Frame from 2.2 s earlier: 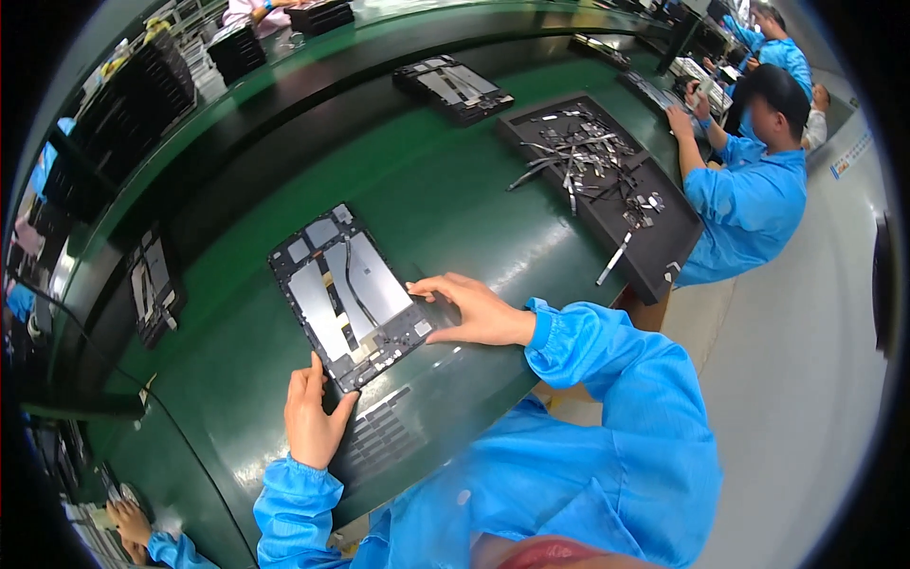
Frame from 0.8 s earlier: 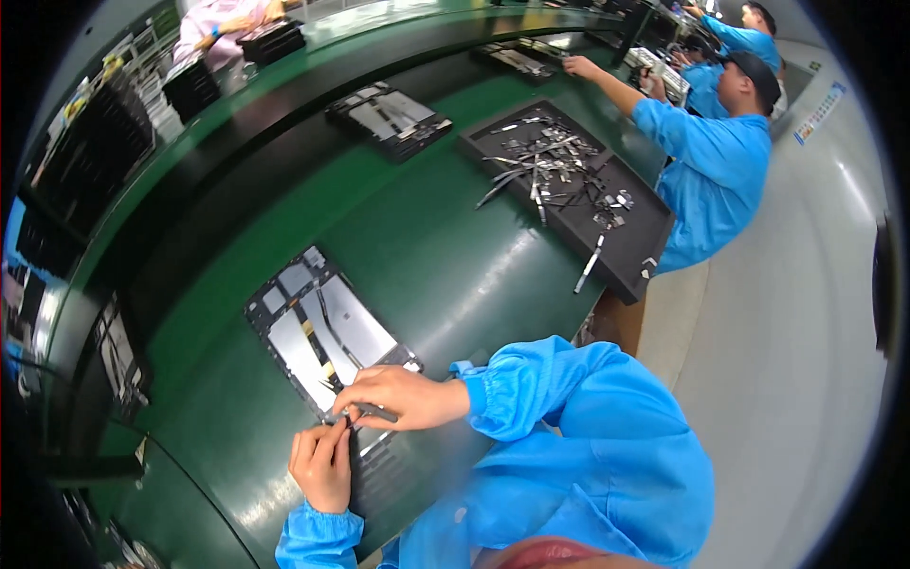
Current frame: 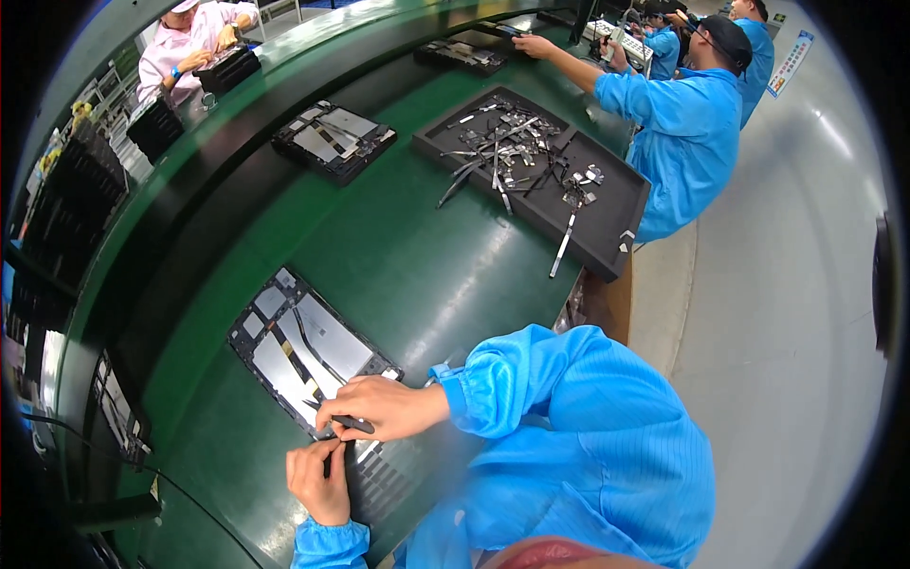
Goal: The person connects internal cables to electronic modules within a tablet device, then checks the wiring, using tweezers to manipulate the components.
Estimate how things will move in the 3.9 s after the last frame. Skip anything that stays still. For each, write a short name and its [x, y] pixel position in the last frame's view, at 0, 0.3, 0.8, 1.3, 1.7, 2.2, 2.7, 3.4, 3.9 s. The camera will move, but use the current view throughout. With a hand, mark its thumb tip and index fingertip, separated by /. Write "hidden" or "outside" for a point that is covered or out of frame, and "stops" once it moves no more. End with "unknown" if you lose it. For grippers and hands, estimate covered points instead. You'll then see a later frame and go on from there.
black tweezers: [343, 418] [345, 421] [353, 422] [356, 408] [358, 407] [377, 391] [380, 397] [385, 413] [390, 379]
left hand: [339, 447]/[331, 445] [343, 451]/[334, 447] [342, 454]/[337, 446] [344, 461]/[341, 440] [345, 467]/[346, 440] [347, 462]/[346, 436] [348, 460]/[347, 436] [345, 469]/[343, 443] [391, 475]/[385, 453]
right hand: [346, 439]/[325, 426] [351, 439]/[326, 431] [350, 436]/[324, 428] [355, 428]/[328, 419] [356, 423]/[329, 415] [375, 409]/[346, 399] [374, 410]/[358, 408] [373, 429]/[354, 426] [379, 403]/[371, 403]

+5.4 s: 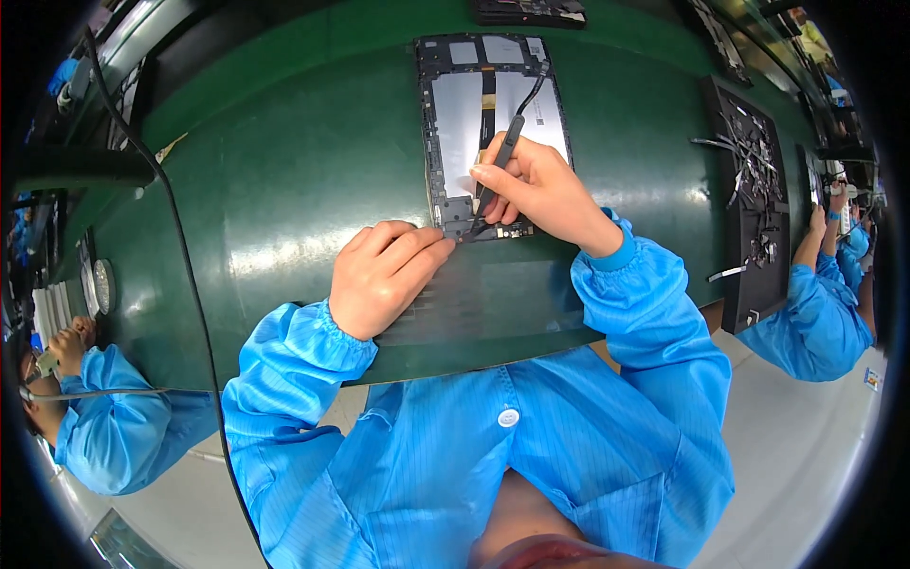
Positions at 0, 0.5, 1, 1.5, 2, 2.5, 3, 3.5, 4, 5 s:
open tablet with curved cable: [493, 134] [493, 131] [492, 132] [493, 133] [495, 135] [499, 136] [500, 133] [507, 133] [514, 125] outside
black tweezers: [498, 171] [497, 172] [497, 172] [497, 172] [526, 165] [536, 182] [537, 185] [537, 185] [551, 177] [581, 139]
left hand: [429, 264]/[446, 242] [429, 260]/[444, 243] [429, 262]/[445, 243] [424, 260]/[452, 237] [427, 272]/[461, 245] [427, 267]/[459, 245] [423, 263]/[471, 239] [425, 261]/[473, 238] [420, 266]/[460, 232] outside

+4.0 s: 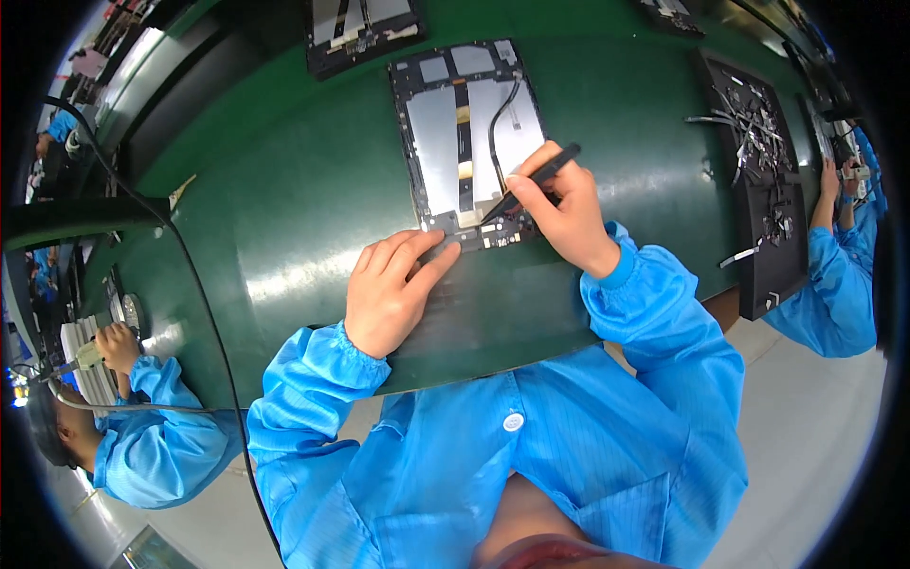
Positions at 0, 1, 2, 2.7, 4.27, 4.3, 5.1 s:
open tablet with curved cable: [469, 142] [328, 80] stops
open tablet with straight cable: [363, 31] [363, 31] [310, 29] [364, 161] [472, 167] [473, 168] [474, 158]
black tweezers: [532, 182] [561, 138] [569, 118] [518, 169] [611, 236] [601, 240] [502, 238]
left hand: [420, 280]/[452, 245] [423, 14]/outside [249, 64]/[249, 65] [305, 220]/[306, 202] [433, 268]/[432, 228] [435, 266]/[436, 232] [455, 260]/[452, 246]
right hand: [509, 179]/[520, 182] [549, 129]/[523, 122] [551, 107]/[525, 99] [485, 181]/[484, 143] [557, 240]/[571, 193] [546, 243]/[554, 200] [474, 257]/[465, 230]

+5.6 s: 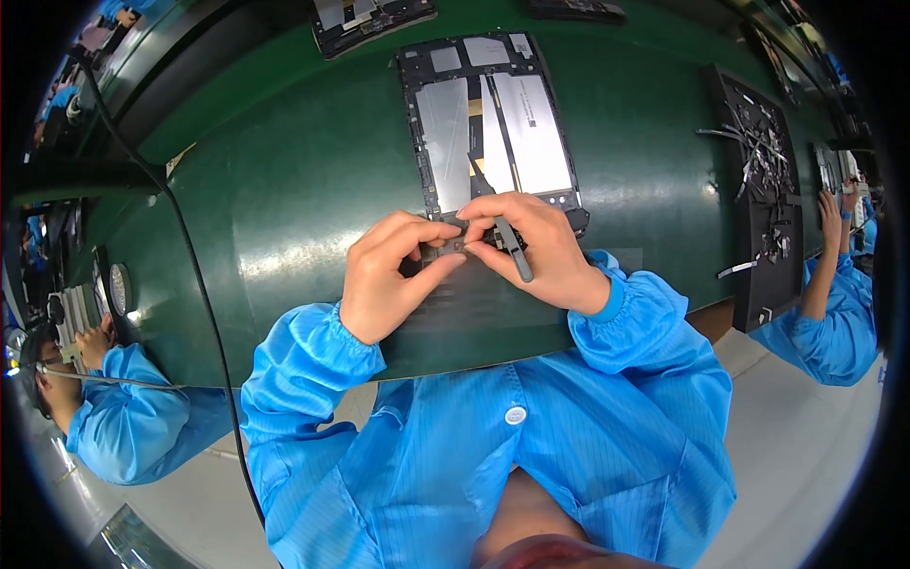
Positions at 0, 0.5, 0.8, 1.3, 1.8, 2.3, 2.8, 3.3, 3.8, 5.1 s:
black tweezers: [505, 228] [497, 225] [496, 228] [497, 229] [533, 242] [536, 263] [555, 243] [557, 235] [547, 215] [543, 213]
left hand: [451, 254]/[451, 231] [451, 266]/[449, 254] [436, 271]/[449, 253] [428, 280]/[461, 256] stops
right hand: [474, 247]/[466, 212] [478, 250]/[459, 216] [479, 250]/[458, 216] [482, 252]/[458, 216] [507, 256]/[490, 218] [506, 265]/[490, 241] [527, 248]/[515, 235] [533, 242]/[514, 229] [519, 234]/[520, 220] [509, 223]/[516, 220]

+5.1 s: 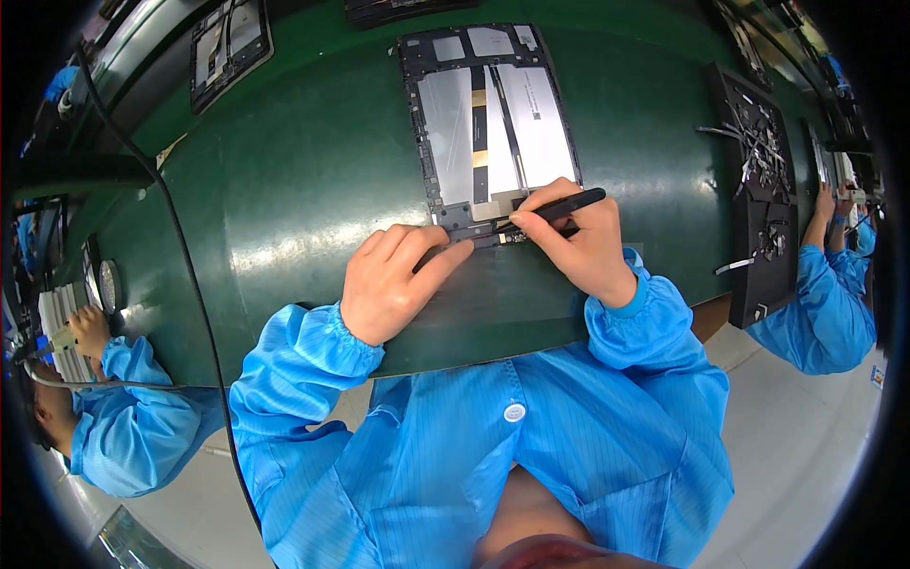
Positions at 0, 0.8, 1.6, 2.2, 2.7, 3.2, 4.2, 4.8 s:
black tweezers: [550, 211] [534, 260] [551, 284] [553, 270] [502, 169] [492, 170] [496, 179] [551, 194]
left hand: [436, 272]/[464, 243] [429, 280]/[456, 251] [460, 342]/[492, 325] [467, 353]/[495, 329] [439, 280]/[451, 262] [438, 269]/[449, 255] [437, 282]/[460, 260] [434, 282]/[468, 256]
right hand: [516, 220]/[522, 216] [499, 257]/[491, 243] [529, 299]/[529, 287] [530, 278]/[533, 277] [475, 181]/[483, 184] [463, 185]/[475, 192] [468, 197]/[476, 198] [523, 206]/[529, 202]

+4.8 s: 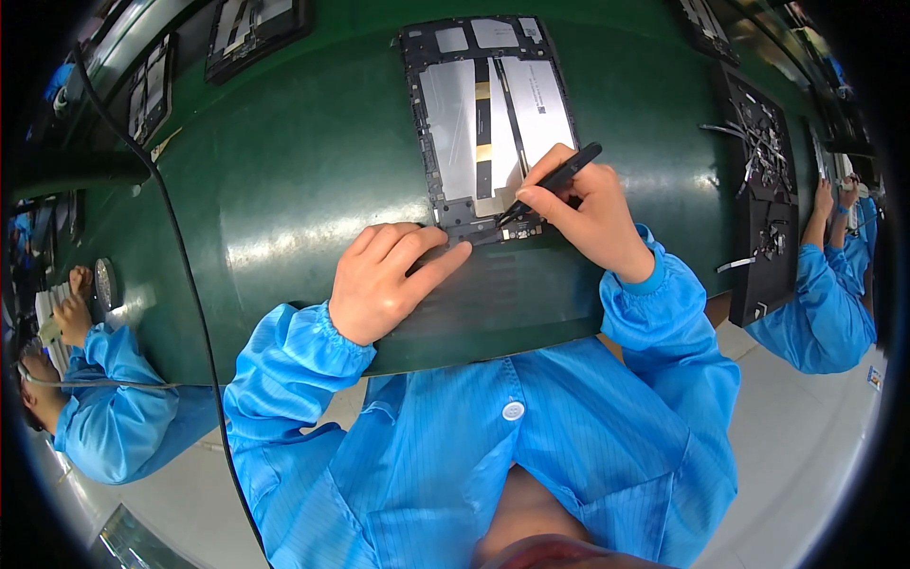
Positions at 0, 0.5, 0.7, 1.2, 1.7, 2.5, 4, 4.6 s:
open tablet with straight cable: [491, 122] [485, 109] [485, 109] [487, 106] [485, 107] outside stops
open tablet with dangling module: [255, 33] [255, 33] [255, 33] [255, 33] [255, 33] [255, 33] [532, 141] [544, 154]
black tweezers: [550, 184] [545, 174] [544, 176] [541, 178] [555, 171] [548, 145] [609, 168] [641, 185]
left hand: [427, 275]/[463, 248] [422, 265]/[459, 241] [423, 265]/[466, 239] [433, 264]/[464, 238] [430, 265]/[456, 239] outside [400, 213]/[389, 154] [429, 236]/[423, 189]
right hand: [520, 196]/[528, 192] [514, 184]/[519, 185] [512, 187]/[521, 190] [508, 189]/[521, 191] [528, 170]/[525, 175] [527, 153]/[517, 131] [588, 171]/[598, 128] [586, 210]/[608, 158]

